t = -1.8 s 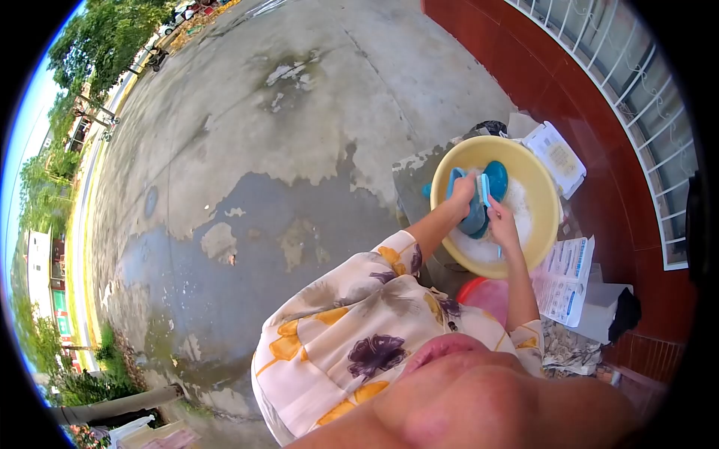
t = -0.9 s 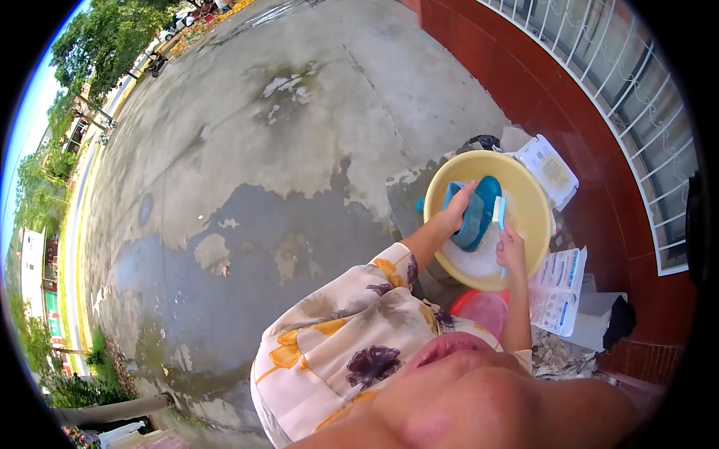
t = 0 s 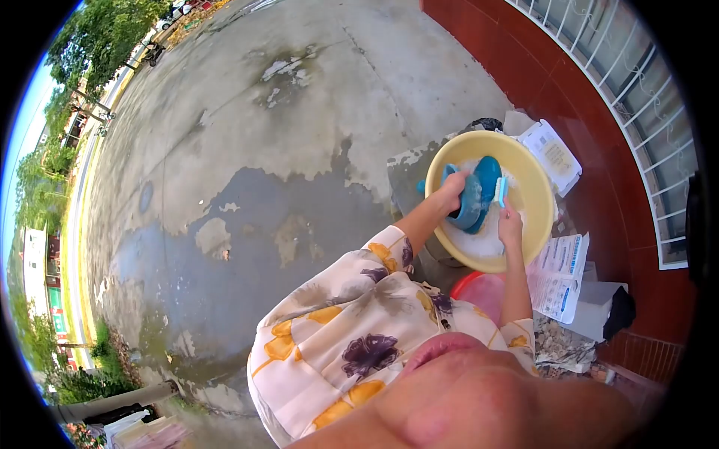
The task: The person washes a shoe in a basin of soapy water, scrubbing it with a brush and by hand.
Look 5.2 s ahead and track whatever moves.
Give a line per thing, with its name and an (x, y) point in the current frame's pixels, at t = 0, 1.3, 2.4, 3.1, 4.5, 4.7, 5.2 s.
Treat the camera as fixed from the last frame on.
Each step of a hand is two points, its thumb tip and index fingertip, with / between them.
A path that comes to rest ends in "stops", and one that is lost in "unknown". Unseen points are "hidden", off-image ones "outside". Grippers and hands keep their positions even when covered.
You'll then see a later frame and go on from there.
light blue scrub brush: (501, 194) (499, 195) (479, 188) (518, 196) (515, 213) (501, 204) (476, 202)
right hand: (510, 205)/(512, 192) (500, 209)/(496, 196) (484, 197)/(483, 182) (516, 209)/(517, 198) (510, 213)/(509, 202) (496, 213)/(494, 199) (483, 214)/(478, 202)

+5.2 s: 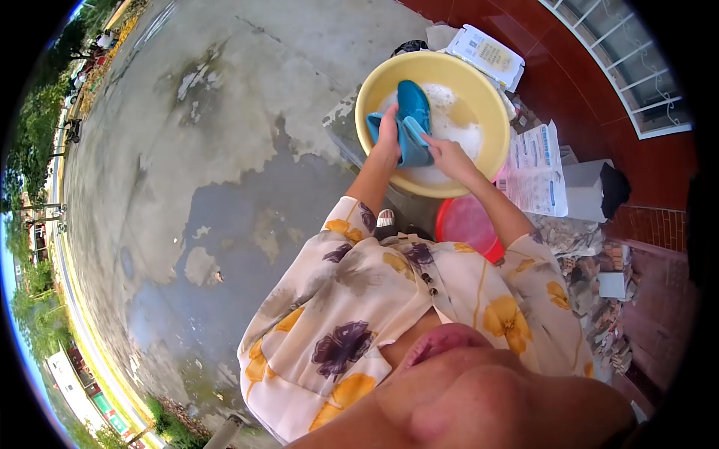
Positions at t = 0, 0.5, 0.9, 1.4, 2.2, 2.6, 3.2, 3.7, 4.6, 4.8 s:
light blue scrub brush: (418, 134) (423, 127) (421, 105) (413, 120) (415, 97) (412, 91) (420, 123) (418, 123) (420, 128) (419, 108)
left hand: (395, 98)/(416, 104) (397, 119)/(397, 122) (407, 115)/(390, 120) (402, 116)/(385, 121) (404, 115)/(387, 119) stops
right hand: (431, 144)/(420, 133) (436, 144)/(427, 128) (434, 112)/(426, 99) (428, 133)/(419, 121) (433, 106)/(422, 95) (428, 99)/(419, 89) (440, 130)/(426, 120) (439, 137)/(427, 123) (443, 141)/(430, 127) (441, 128)/(428, 113)

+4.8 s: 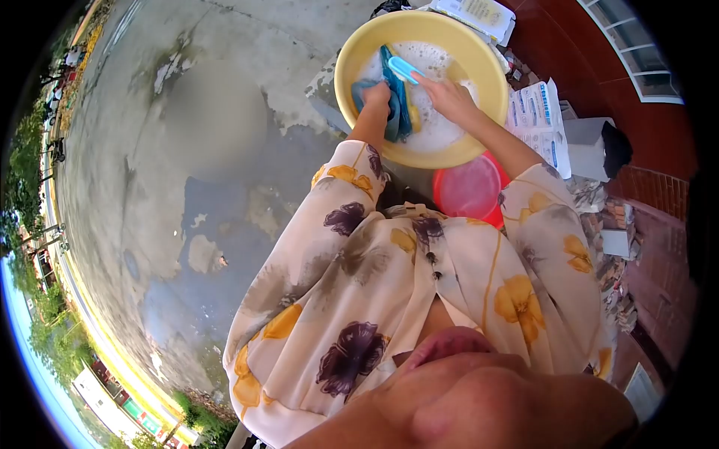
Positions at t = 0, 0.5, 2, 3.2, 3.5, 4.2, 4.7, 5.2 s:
teal rubber boot: (391, 99) (392, 99) (429, 90) (419, 99) (438, 95) (428, 94) (424, 95) (431, 95)
light blue scrub brush: (406, 71) (419, 106) (443, 68) (407, 94) (452, 54) hidden hidden hidden
left hand: (384, 78)/(376, 86) (387, 77)/(377, 84) (421, 68)/(401, 42) (381, 107)/(382, 102) (412, 79)/(400, 86) (386, 103)/(394, 71) (389, 100)/(395, 70) (391, 104)/(399, 74)
right hand: (432, 90)/(416, 75) (444, 113)/(426, 103) (441, 97)/(446, 67) (419, 129)/(413, 91) (462, 80)/(455, 53) (426, 91)/(420, 90) (425, 90)/(423, 82) (459, 98)/(460, 99)

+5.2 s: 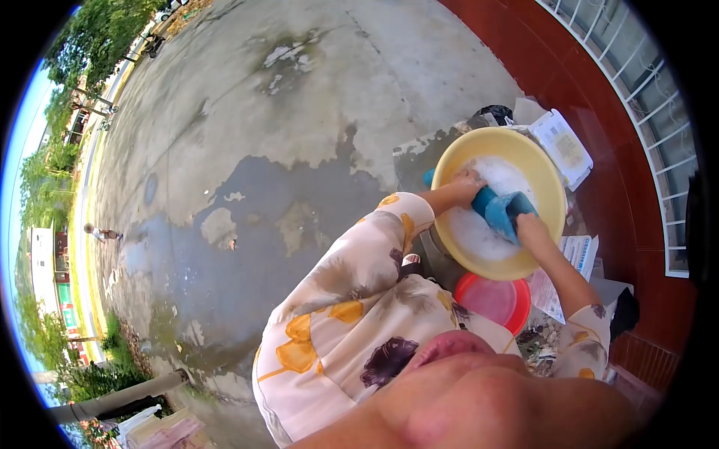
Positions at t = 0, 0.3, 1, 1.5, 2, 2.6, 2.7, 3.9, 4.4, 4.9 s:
right hand: (521, 224)/(521, 225) (496, 207)/(496, 195) (513, 219)/(511, 215) (506, 217)/(502, 210) (501, 215)/(503, 205) (526, 227)/(526, 228) (520, 221)/(521, 224) (504, 202)/(497, 200) (505, 207)/(503, 201) (521, 217)/(519, 216)

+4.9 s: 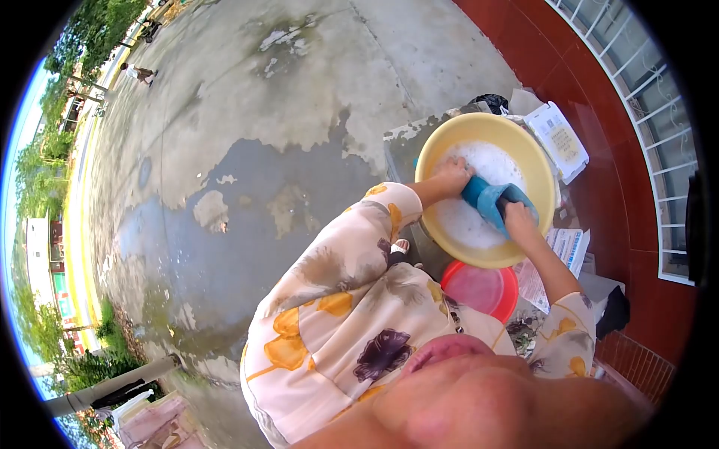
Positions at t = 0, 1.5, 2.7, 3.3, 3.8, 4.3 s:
right hand: (508, 207)/(507, 206) (504, 212)/(508, 217) (488, 189)/(486, 183) (497, 213)/(496, 212) (499, 225)/(503, 225) (485, 198)/(484, 194)

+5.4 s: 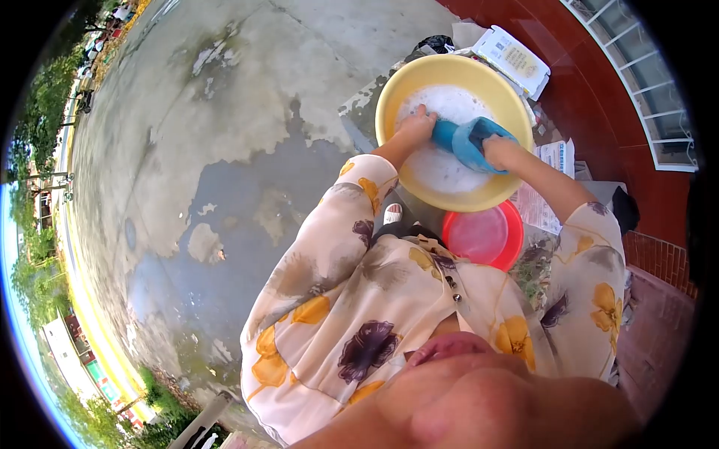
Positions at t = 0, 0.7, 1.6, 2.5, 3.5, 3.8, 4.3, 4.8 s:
right hand: (488, 153)/(490, 147) (477, 157)/(476, 154) (487, 154)/(490, 152) (486, 153)/(485, 150) (454, 141)/(453, 138) (471, 146)/(473, 145) (451, 133)/(450, 132) (463, 141)/(457, 137)

